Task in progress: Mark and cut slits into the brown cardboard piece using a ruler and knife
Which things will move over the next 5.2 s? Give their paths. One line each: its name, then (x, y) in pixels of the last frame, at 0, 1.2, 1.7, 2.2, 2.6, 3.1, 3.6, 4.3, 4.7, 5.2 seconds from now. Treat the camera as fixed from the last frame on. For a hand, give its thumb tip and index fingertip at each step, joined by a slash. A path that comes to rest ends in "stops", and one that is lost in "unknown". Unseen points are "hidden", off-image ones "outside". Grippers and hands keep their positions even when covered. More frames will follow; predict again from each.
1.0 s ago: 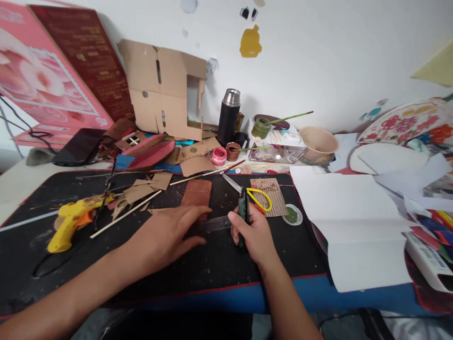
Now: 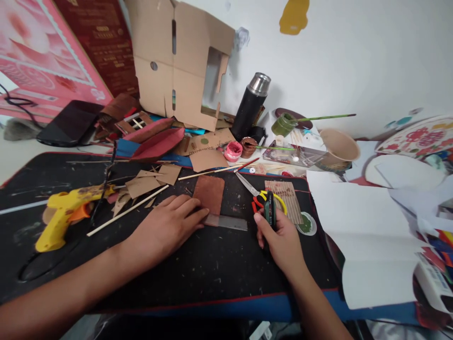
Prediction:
metal ruler: (214, 220) (205, 212) (206, 213) (207, 209) stops
green and black utility knife: (269, 219) (250, 214) (248, 213) (249, 205) (249, 203) (251, 202) (250, 202) (250, 202) (255, 203) (260, 222)
left hand: (200, 222)/(208, 212) (194, 231)/(210, 220) (195, 230)/(211, 221) (199, 226)/(212, 217) (200, 228)/(212, 217) (201, 228)/(213, 216) (200, 229)/(213, 216) (201, 229)/(213, 217) (202, 229)/(214, 217) (198, 232)/(214, 217)
right hand: (253, 213)/(256, 216) (235, 213)/(241, 222) (234, 216)/(243, 224) (237, 209)/(248, 216) (237, 208)/(247, 214) (237, 209)/(245, 214) (237, 209)/(246, 213) (238, 208)/(246, 213) (240, 205)/(246, 210) (252, 203)/(240, 204)

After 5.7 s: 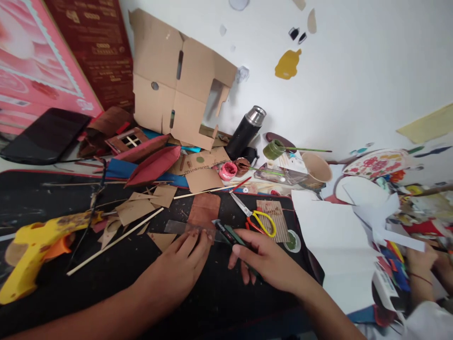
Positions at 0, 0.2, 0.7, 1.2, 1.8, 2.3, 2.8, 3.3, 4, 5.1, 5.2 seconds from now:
green and black utility knife: (239, 244) (235, 237) (222, 230) (221, 232) (220, 231) (218, 230) (219, 230) (221, 232) stops
right hand: (231, 247)/(224, 249) (231, 241)/(221, 232) (223, 236)/(212, 227) (223, 236)/(213, 228) (224, 233)/(218, 228) (227, 232)/(219, 230) (229, 234)/(220, 231) (234, 235)/(224, 232) (235, 237)/(225, 234) (231, 236)/(224, 230) (231, 236)/(224, 230)

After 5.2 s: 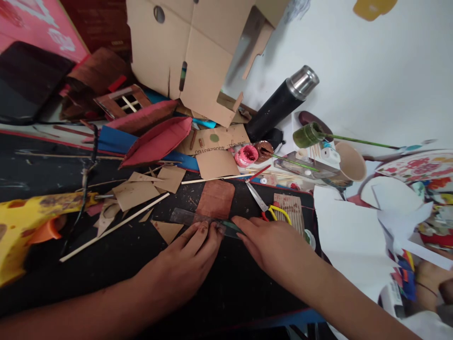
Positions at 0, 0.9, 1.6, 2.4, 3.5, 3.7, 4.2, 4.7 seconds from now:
green and black utility knife: (234, 228) (237, 230) (236, 230) (236, 229) (237, 230) (239, 230) (239, 230) (244, 229)

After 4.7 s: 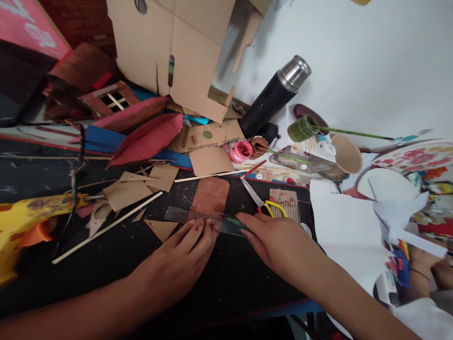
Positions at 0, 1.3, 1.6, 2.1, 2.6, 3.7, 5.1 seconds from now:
right hand: (247, 230)/(235, 218) (245, 230)/(234, 221) (246, 229)/(234, 221) (245, 230)/(236, 225) (248, 236)/(236, 223) (238, 234)/(231, 225) (243, 230)/(236, 225)

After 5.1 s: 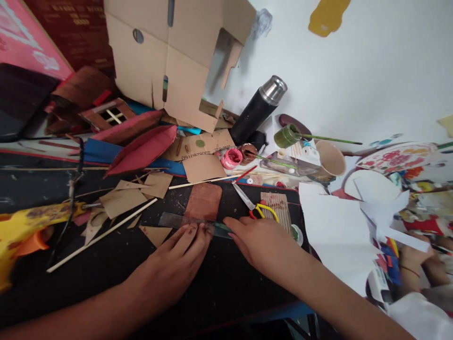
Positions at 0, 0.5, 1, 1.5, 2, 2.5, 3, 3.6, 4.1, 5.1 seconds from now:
green and black utility knife: (226, 229) (219, 226) (217, 226) (215, 225) (214, 224) (213, 225) (212, 225) (215, 225) (217, 227) (230, 226)
right hand: (235, 232)/(229, 228) (224, 230)/(218, 222) (225, 230)/(216, 223) (224, 228)/(217, 223) (225, 228)/(219, 225) (226, 230)/(219, 227) (225, 231)/(217, 226) (231, 230)/(221, 226) (234, 230)/(224, 227) (244, 233)/(231, 223)

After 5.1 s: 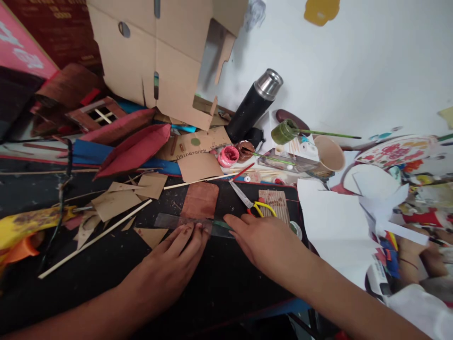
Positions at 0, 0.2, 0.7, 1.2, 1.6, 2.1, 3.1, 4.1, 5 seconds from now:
green and black utility knife: (227, 226) (227, 228) (227, 228) (226, 228) (224, 227) (222, 227) (213, 225) (206, 224) (212, 225)
right hand: (241, 232)/(228, 222) (240, 233)/(229, 224) (238, 234)/(228, 224) (238, 232)/(231, 229) (240, 231)/(231, 231) (238, 229)/(227, 228) (226, 230)/(217, 224) (221, 227)/(213, 223) (228, 228)/(220, 227)

